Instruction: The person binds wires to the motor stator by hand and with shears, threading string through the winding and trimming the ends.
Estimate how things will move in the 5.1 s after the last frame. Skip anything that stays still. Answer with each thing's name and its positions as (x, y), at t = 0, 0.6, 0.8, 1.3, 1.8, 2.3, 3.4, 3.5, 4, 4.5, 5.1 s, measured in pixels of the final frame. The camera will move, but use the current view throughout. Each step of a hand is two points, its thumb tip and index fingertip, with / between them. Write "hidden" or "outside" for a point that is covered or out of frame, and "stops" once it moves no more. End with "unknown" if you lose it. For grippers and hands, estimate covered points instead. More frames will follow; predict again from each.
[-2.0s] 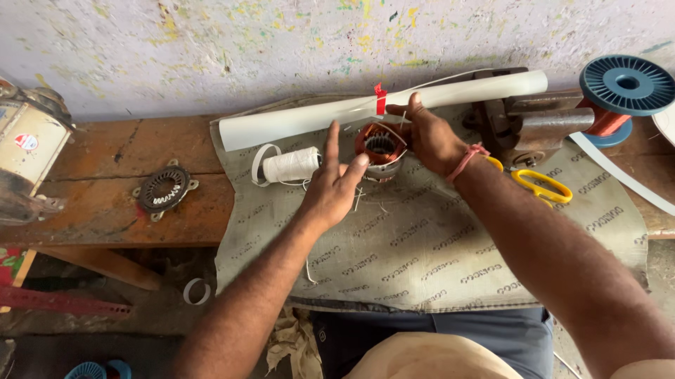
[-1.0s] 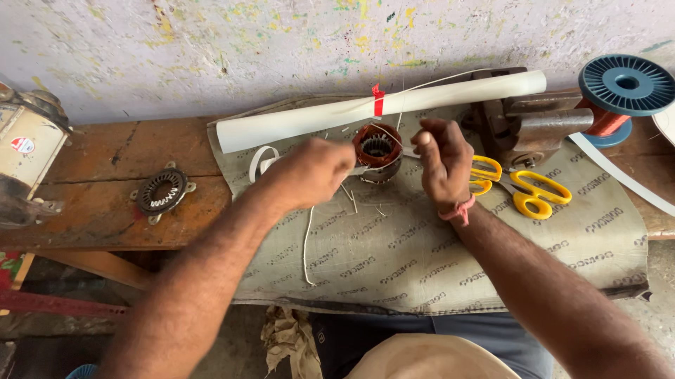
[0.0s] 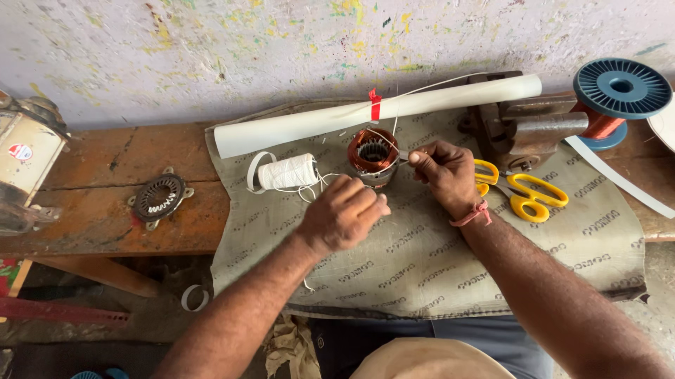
short white insulation sleeve: hidden hidden hidden (418, 165) (453, 197) (443, 181) (445, 187) (442, 188) (439, 190) (445, 190) (434, 195)
left hand: (390, 208)/(381, 204) (381, 204)/(381, 190) (398, 197)/(397, 186) (410, 197)/(408, 186) (422, 211)/(420, 203) (404, 204)/(398, 206) stops
right hand: (412, 155)/(414, 160) (412, 155)/(409, 155) (410, 154)/(408, 156) (425, 162)/(423, 150) (449, 202)/(454, 197) (438, 190)/(447, 172) (437, 194)/(445, 179) (434, 195)/(442, 179) (431, 199)/(439, 184) (436, 198)/(446, 183) (427, 204)/(432, 191)

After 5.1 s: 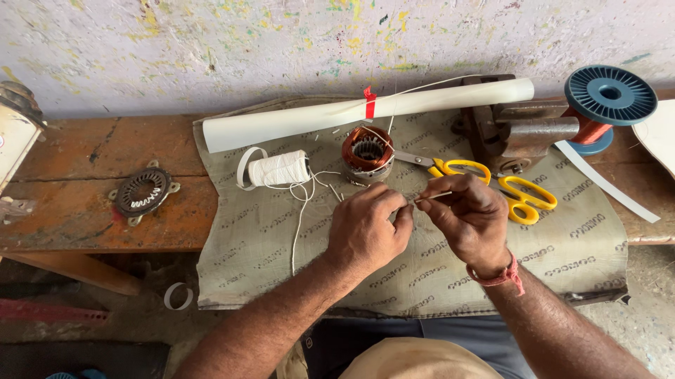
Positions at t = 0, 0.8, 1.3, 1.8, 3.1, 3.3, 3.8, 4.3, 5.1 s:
short white insulation sleeve: (433, 197) (435, 205) (435, 201) (445, 211) hidden hidden hidden (396, 143) (396, 143)
left hand: (405, 210)/(398, 211) (401, 208)/(397, 202) (403, 208)/(400, 204) (417, 211)/(414, 206) (401, 204)/(402, 189) (400, 204)/(401, 200) (391, 234)/(394, 220) (346, 167)/(337, 142) (364, 169)/(328, 146)
right hand: (426, 205)/(432, 192) (425, 214)/(428, 205) (429, 208)/(431, 201) (436, 218)/(441, 212) (413, 208)/(420, 199) (418, 216)/(422, 206) (398, 246)/(402, 235) (482, 170)/(453, 161) (419, 104)/(375, 124)

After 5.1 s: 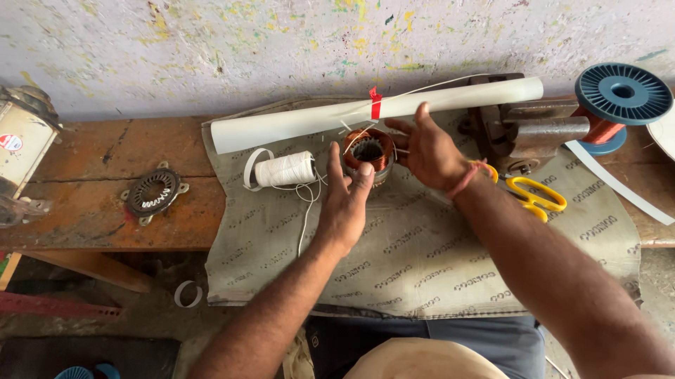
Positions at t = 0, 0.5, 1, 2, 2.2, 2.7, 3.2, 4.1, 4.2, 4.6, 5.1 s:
short white insulation sleeve: (344, 198) (344, 198) (352, 196) (388, 183) (410, 164) (414, 164) (417, 162) (424, 163) (438, 150) (481, 82) (478, 87)
left hand: (366, 167)/(331, 145) (309, 172)/(292, 145) (353, 212)/(345, 210) (374, 208)/(368, 209) (347, 187)/(349, 183) (380, 166)/(380, 162) (353, 40)/(349, 50) (407, 119)/(408, 118) (407, 117)/(409, 117) (411, 134)/(411, 133) (406, 143)/(407, 144)
right hand: (423, 101)/(379, 122) (452, 86)/(435, 87) (454, 90)/(447, 86) (384, 202)/(386, 201) (405, 185)/(405, 186) (407, 182)/(409, 187) (409, 180)/(411, 185) (412, 180)/(415, 178) (420, 168)/(423, 166) (453, 109)/(453, 102) (453, 113)/(451, 107)

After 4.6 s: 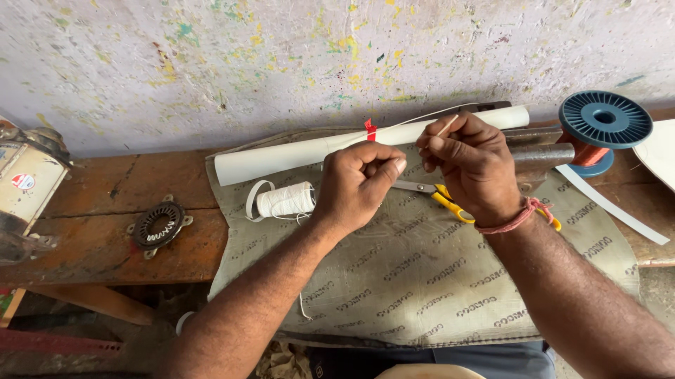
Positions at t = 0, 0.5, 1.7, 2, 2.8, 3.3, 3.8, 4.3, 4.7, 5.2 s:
short white insulation sleeve: (447, 125) (444, 131) (430, 154) (423, 165) (416, 172) (406, 175) (390, 178) (378, 180) (370, 182) (370, 181)
left hand: (400, 163)/(400, 162) (394, 172)/(396, 172) (398, 176)/(397, 176) (399, 177)/(396, 165) (395, 188)/(394, 154) (384, 185)/(392, 148) (398, 166)/(400, 151) (378, 202)/(374, 155) (365, 208)/(373, 149) (371, 191)/(367, 164)
right hand: (438, 139)/(437, 133) (438, 142)/(435, 137) (424, 164)/(422, 159) (418, 174)/(414, 163) (405, 184)/(404, 177) (411, 186)/(407, 165) (404, 150)/(410, 148) (415, 138)/(408, 121) (385, 189)/(364, 171) (381, 187)/(358, 174)

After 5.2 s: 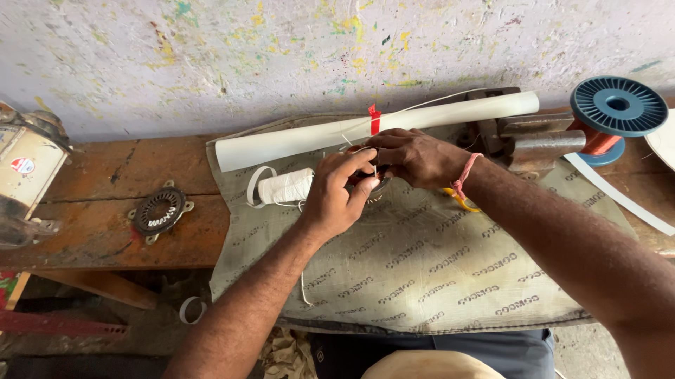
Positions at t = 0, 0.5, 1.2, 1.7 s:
left hand: (375, 181)/(372, 153) (376, 179)/(384, 159) (379, 161)/(383, 159) (378, 151)/(377, 158)

